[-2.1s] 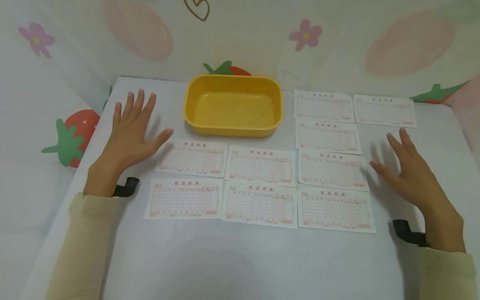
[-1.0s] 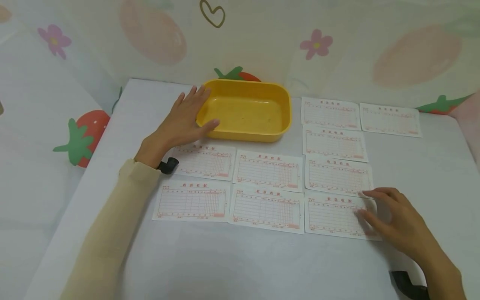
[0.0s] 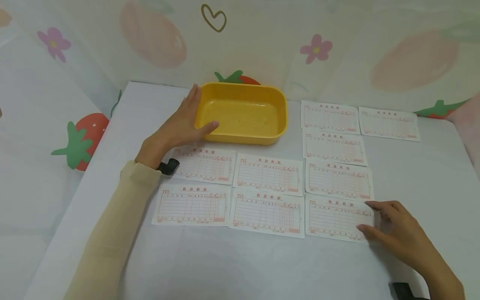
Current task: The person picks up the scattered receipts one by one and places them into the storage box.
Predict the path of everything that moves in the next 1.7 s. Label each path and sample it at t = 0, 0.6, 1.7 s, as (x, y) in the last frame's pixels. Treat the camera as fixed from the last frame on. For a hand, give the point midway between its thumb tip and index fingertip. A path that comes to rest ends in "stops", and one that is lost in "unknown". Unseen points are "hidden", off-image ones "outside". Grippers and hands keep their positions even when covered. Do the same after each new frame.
white receipt with red print: (342, 219) (343, 221) (352, 192)
right hand: (350, 213) (356, 212) (378, 184)

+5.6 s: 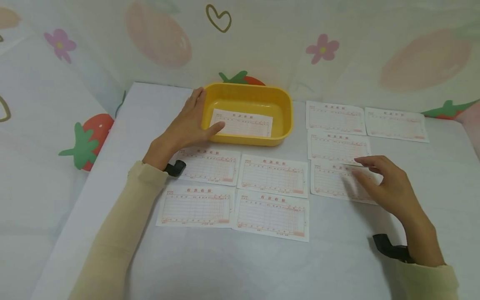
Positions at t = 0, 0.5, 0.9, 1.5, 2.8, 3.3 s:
white receipt with red print: (343, 181) (343, 181) (343, 181) (345, 182) (352, 170) (354, 148)
right hand: (345, 166) (347, 174) (349, 177) (353, 178) (369, 173) (376, 151)

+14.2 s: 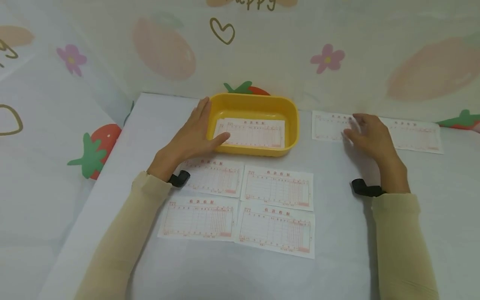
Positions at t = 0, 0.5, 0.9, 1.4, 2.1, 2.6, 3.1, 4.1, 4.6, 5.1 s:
white receipt with red print: (337, 127) (337, 127) (337, 127) (338, 127) (339, 128) (335, 128) (337, 126) (343, 119) (343, 116) (326, 111)
right hand: (340, 124) (341, 126) (342, 125) (342, 126) (352, 125) (350, 128) (354, 124) (363, 116) (363, 115) (348, 108)

